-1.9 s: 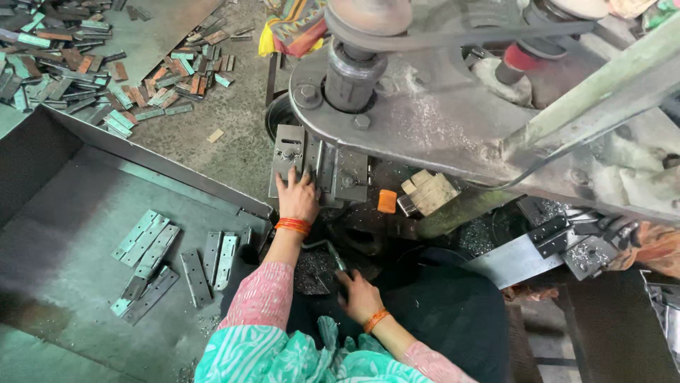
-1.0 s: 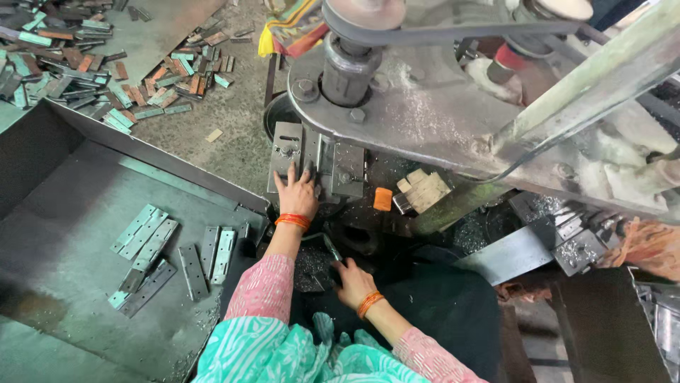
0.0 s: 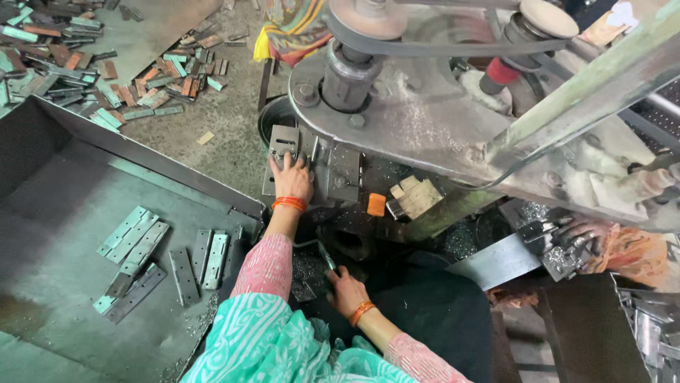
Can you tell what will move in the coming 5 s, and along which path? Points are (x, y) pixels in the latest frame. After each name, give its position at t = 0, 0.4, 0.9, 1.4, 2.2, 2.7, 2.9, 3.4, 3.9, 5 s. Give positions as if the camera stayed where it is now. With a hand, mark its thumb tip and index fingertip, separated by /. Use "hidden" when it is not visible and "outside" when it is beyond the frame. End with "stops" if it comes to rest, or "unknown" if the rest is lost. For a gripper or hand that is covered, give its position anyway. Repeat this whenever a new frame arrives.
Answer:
steel butt hinge: (314, 151) (314, 169) (313, 183) (319, 197) (315, 185) (318, 181) (318, 177) (311, 167) (310, 168) (316, 157)
drill press lever with black grip: (329, 263) (326, 243) (327, 244) (338, 256) (338, 256) (331, 263) (331, 263) (325, 253) (327, 255) (325, 268)
left hand: (306, 177)/(305, 169) (307, 206)/(303, 204) (311, 216)/(309, 208) (292, 195)/(291, 186) (307, 220)/(308, 197) (306, 213)/(309, 197) (306, 209)/(306, 197) (304, 196)/(303, 188) (307, 197)/(304, 194) (311, 191)/(310, 183)
right hand: (329, 295)/(328, 271) (329, 269)/(330, 250) (330, 270)/(332, 250) (343, 224)/(351, 204) (322, 225)/(319, 207) (332, 298)/(331, 270) (330, 298)/(329, 272) (328, 285)/(328, 260) (327, 285)/(327, 260) (326, 302)/(325, 278)

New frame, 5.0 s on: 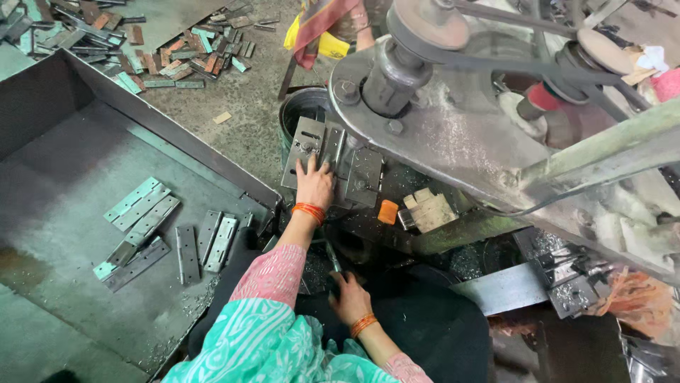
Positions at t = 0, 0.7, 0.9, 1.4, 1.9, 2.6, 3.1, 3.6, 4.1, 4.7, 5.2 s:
steel butt hinge: (187, 254) (187, 254) (187, 254) (193, 240) (190, 247) (200, 222) (327, 187) (332, 182) (335, 163) (332, 154) (332, 147)
drill press lever with black grip: (334, 262) (336, 263) (339, 256) (336, 241) (334, 240) (339, 243) (331, 243) (336, 242) (339, 257) (335, 259) (334, 244)
left hand: (329, 183)/(329, 174) (333, 175)/(328, 164) (323, 175)/(319, 160) (212, 255)/(202, 243) (196, 271)/(185, 254) (201, 228)/(178, 211) (312, 186)/(312, 167) (321, 214)/(319, 205) (320, 193)/(320, 188) (327, 182)/(325, 179) (330, 171)/(329, 170)
right hand: (331, 297)/(333, 272) (334, 295)/(336, 271) (338, 288)/(339, 262) (338, 265)/(340, 245) (336, 264)/(339, 245) (340, 268)/(342, 249) (337, 273)/(338, 248) (336, 272)/(336, 247) (336, 292)/(336, 266) (332, 290)/(332, 265) (336, 275)/(338, 251)

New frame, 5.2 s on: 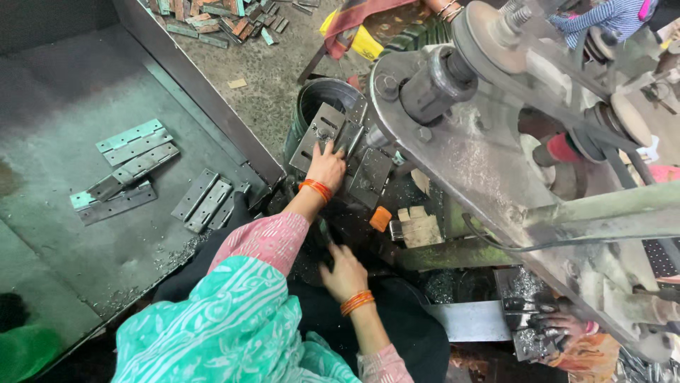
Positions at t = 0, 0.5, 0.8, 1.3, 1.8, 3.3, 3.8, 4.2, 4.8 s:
steel butt hinge: (353, 145) (356, 140) (360, 134) (351, 143) (342, 172) (345, 162) (347, 149) (350, 142) (353, 137)
drill press lever with black grip: (326, 237) (332, 232) (321, 256) (328, 235) (328, 235) (321, 251) (324, 242) (325, 230) (327, 234)
left hand: (341, 168)/(340, 167) (341, 172)/(339, 165) (345, 165)/(343, 158) (336, 180)/(334, 175) (324, 202)/(324, 193) (329, 189)/(330, 178) (332, 174)/(331, 168) (335, 171)/(335, 167) (339, 174)/(336, 165)
right hand: (320, 267)/(328, 245) (327, 263)/(334, 239) (309, 285)/(318, 260) (324, 268)/(333, 244) (321, 264)/(331, 240) (308, 283)/(315, 256) (315, 274)/(325, 249) (322, 263)/(329, 241) (323, 267)/(331, 244)

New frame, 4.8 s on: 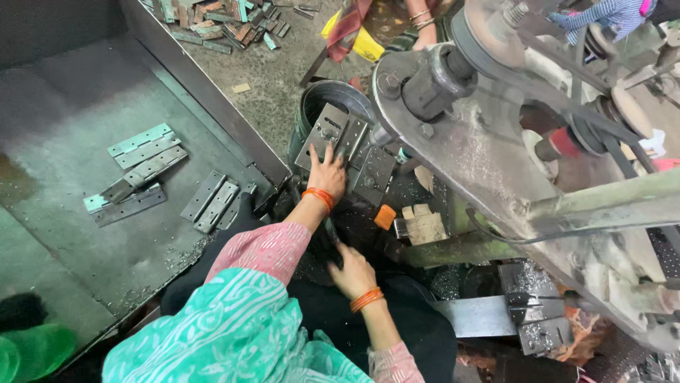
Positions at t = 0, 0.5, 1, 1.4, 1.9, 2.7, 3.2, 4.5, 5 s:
steel butt hinge: (217, 206) (217, 206) (217, 206) (216, 197) (217, 200) (230, 167) (340, 168) (358, 161) (360, 153)
drill press lever with black grip: (333, 236) (330, 253) (331, 236) (329, 233) (329, 236) (335, 239) (334, 238) stops
left hand: (342, 177)/(339, 168) (342, 167)/(340, 158) (222, 210)/(220, 201) (223, 216)/(221, 206) (218, 217)/(218, 204) (263, 172)/(252, 153) (334, 207)/(337, 202) (331, 181)/(330, 176) (338, 177)/(333, 174)
right hand: (330, 269)/(337, 246) (318, 283)/(324, 260) (329, 259)/(334, 241) (328, 255)/(333, 237) (328, 257)/(334, 239) (334, 259)/(338, 241) (333, 263)/(340, 242) (332, 264)/(337, 242) (327, 265)/(334, 241)

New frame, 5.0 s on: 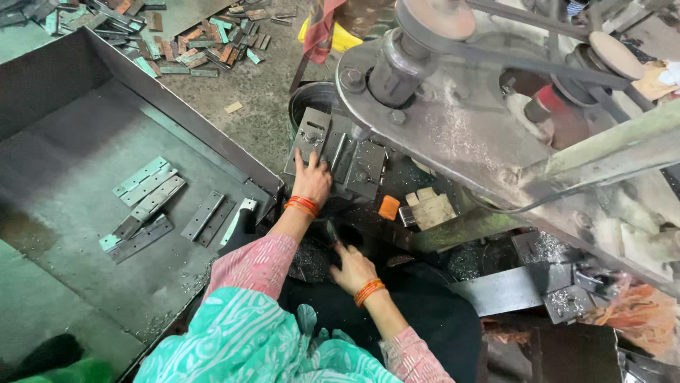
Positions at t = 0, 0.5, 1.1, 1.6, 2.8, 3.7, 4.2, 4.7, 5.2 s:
steel butt hinge: (339, 153) (342, 152) (342, 147) (341, 140) (336, 169) (332, 175) (338, 165) (337, 158) (336, 153)
drill press lever with black grip: (334, 236) (333, 249) (329, 256) (332, 245) (331, 234) (344, 249) (334, 246) (333, 237) (329, 252)
left hand: (329, 178)/(325, 176) (328, 179)/(326, 174) (333, 175)/(331, 168) (332, 166)/(330, 156) (326, 195)/(323, 187) (324, 203)/(325, 182) (328, 197)/(326, 178) (323, 188)/(323, 181) (325, 182)/(325, 178)
right hand: (332, 269)/(336, 244) (326, 282)/(331, 260) (324, 289)/(328, 265) (328, 278)/(332, 252) (331, 262)/(336, 241) (339, 213)/(339, 190) (332, 282)/(337, 252) (333, 273)/(336, 243) (328, 290)/(328, 262)

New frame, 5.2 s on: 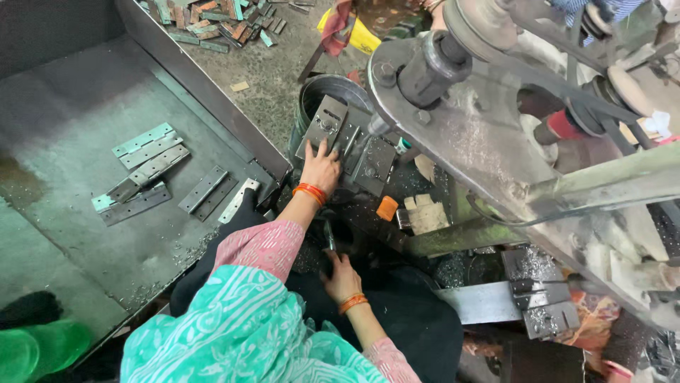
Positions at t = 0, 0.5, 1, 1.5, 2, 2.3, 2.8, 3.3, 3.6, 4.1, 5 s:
steel butt hinge: (350, 145) (356, 133) (357, 125) (357, 121) (358, 125) (358, 125) (358, 125) (358, 125) hidden hidden hidden
steel butt hinge: (208, 193) (208, 193) (208, 193) (208, 193) (217, 188) (219, 184) (264, 147) (343, 165) (346, 159) (345, 149) (352, 138)
drill press lever with black grip: (329, 239) (328, 243) (334, 223) (331, 235) (333, 220) (334, 222) (334, 219) (334, 220) (336, 219) (333, 235) (332, 235)
left hand: (336, 171)/(335, 167) (343, 161)/(341, 159) (345, 157)/(342, 149) (331, 153)/(328, 138) (213, 201)/(206, 182) (216, 201)/(200, 178) (247, 156)/(238, 128) (336, 191)/(326, 178) (335, 182)/(330, 171) (333, 176)/(332, 171) (340, 165)/(337, 162)
right hand: (323, 276)/(327, 249) (318, 274)/(324, 250) (335, 254)/(339, 229) (323, 266)/(330, 242) (333, 240)/(339, 223) (333, 242)/(338, 225) (330, 243)/(336, 225) (330, 245)/(337, 224) (331, 248)/(338, 227) (326, 266)/(332, 239) (326, 264)/(332, 238)

